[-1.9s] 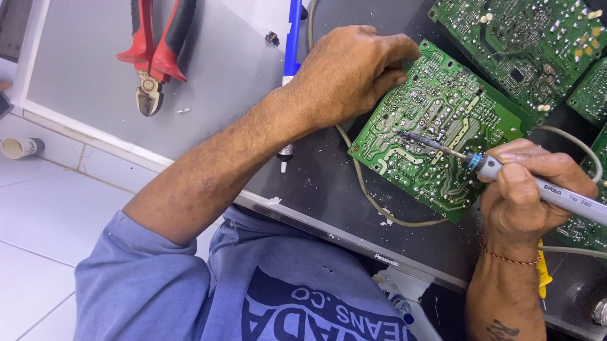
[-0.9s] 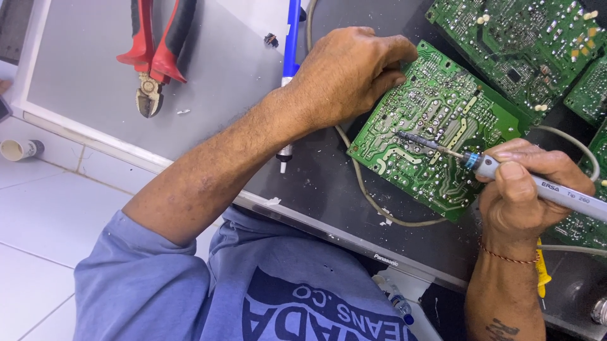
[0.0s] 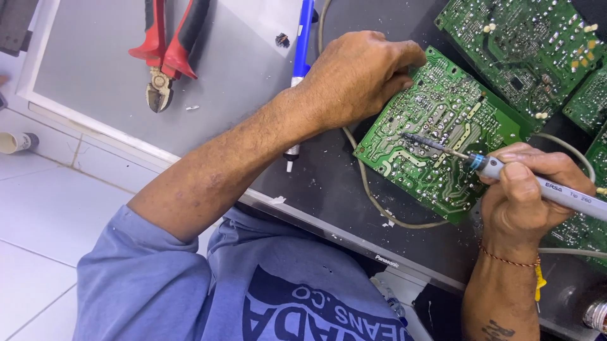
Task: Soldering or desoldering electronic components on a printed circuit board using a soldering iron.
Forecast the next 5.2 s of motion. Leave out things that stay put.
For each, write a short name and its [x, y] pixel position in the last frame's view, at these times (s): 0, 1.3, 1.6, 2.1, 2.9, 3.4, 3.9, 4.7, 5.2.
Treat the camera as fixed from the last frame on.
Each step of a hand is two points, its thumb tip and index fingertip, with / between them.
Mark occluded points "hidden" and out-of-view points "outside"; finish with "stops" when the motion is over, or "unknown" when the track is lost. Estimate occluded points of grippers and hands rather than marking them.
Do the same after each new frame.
grey ERSA soldering iron with blue collar: [490, 167] [488, 168] [489, 168] [490, 169] [492, 169] [492, 167] [491, 165] [475, 177] [477, 177]
right hand: [510, 164]/[510, 165] [509, 165]/[509, 169] [508, 165]/[509, 167] [510, 167]/[511, 169] [511, 167]/[513, 170] [512, 165]/[511, 166] [513, 165]/[511, 165] [497, 173]/[500, 173] [497, 178]/[502, 174]

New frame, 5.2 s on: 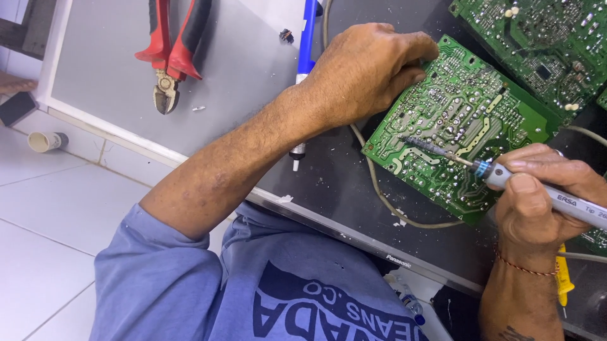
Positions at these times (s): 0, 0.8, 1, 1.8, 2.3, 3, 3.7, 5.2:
grey ERSA soldering iron with blue collar: [496, 174] [493, 175] [495, 175] outside outside outside outside [595, 287]
left hand: [426, 75]/[429, 55] [425, 74]/[429, 55] [426, 77]/[430, 59] [446, 86]/[464, 61] [444, 55]/[457, 40] [481, 268]/[510, 253] [408, 201]/[471, 153] [416, 216]/[434, 205]
right hand: [519, 175]/[524, 172] [516, 173]/[519, 171] [520, 169]/[520, 168] outside outside outside outside outside/[602, 295]

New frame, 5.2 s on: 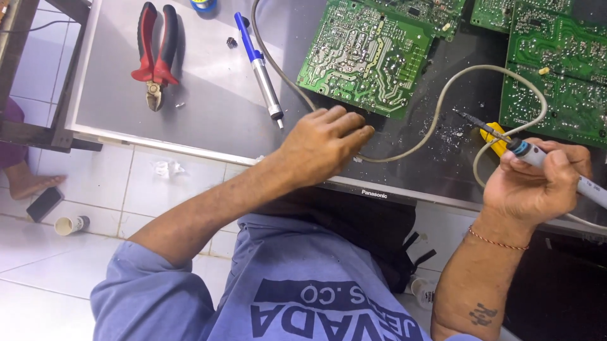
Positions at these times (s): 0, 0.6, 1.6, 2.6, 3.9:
grey ERSA soldering iron with blue collar: [531, 153] [526, 153] [518, 147] [458, 85] [437, 101]
left hand: [362, 143]/[371, 129] [356, 127]/[354, 122] [370, 132]/[370, 130] [337, 57]/[322, 56] [339, 54]/[326, 74]
right hand: [552, 156]/[540, 158] [546, 155]/[533, 154] [539, 147]/[524, 147] [470, 78]/[467, 75] [452, 99]/[450, 90]

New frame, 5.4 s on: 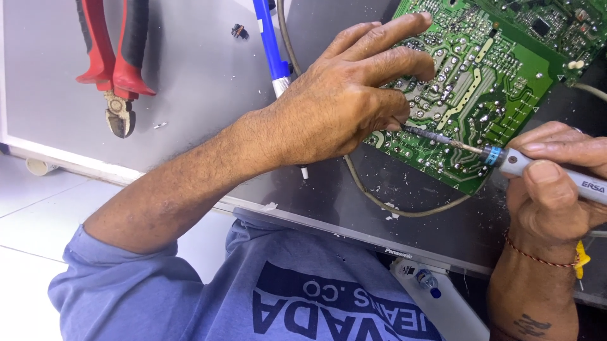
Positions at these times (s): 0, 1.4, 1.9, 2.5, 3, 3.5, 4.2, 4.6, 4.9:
grey ERSA soldering iron with blue collar: [511, 161] [509, 169] [563, 159] [534, 162] [518, 165] stops
left hand: [409, 114]/[387, 126] [409, 109]/[403, 109] [402, 84]/[394, 90] [405, 103]/[389, 103] [405, 125]/[394, 131] [407, 131]/[390, 134] [414, 126]/[394, 132] [410, 127]/[391, 134] [409, 124]/[391, 136]
right hand: [536, 166]/[537, 156] [531, 175]/[537, 165] [591, 163]/[576, 149] [557, 169]/[560, 155] [545, 171]/[544, 159] stops

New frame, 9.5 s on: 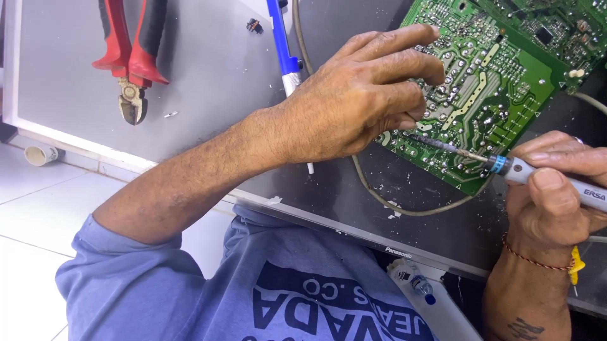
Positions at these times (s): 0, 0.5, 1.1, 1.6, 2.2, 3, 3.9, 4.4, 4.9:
grey ERSA soldering iron with blue collar: [515, 170] [516, 169] [517, 168] [517, 168] [517, 169] [545, 157] [561, 120] [514, 140] [510, 142]
left hand: [424, 121]/[414, 117] [422, 116]/[419, 108] [424, 115]/[419, 92] [422, 110]/[416, 94] [420, 112]/[409, 97] [395, 66]/[385, 76] [394, 73]/[385, 76] [393, 96]/[387, 98] [398, 95]/[381, 103]
right hand: [541, 177]/[540, 165] [538, 176]/[540, 163] [539, 171]/[543, 164] [539, 169]/[543, 162] [539, 172]/[544, 163] [572, 163]/[565, 151] [593, 126]/[588, 115] [539, 145]/[540, 136] [533, 148]/[538, 139]

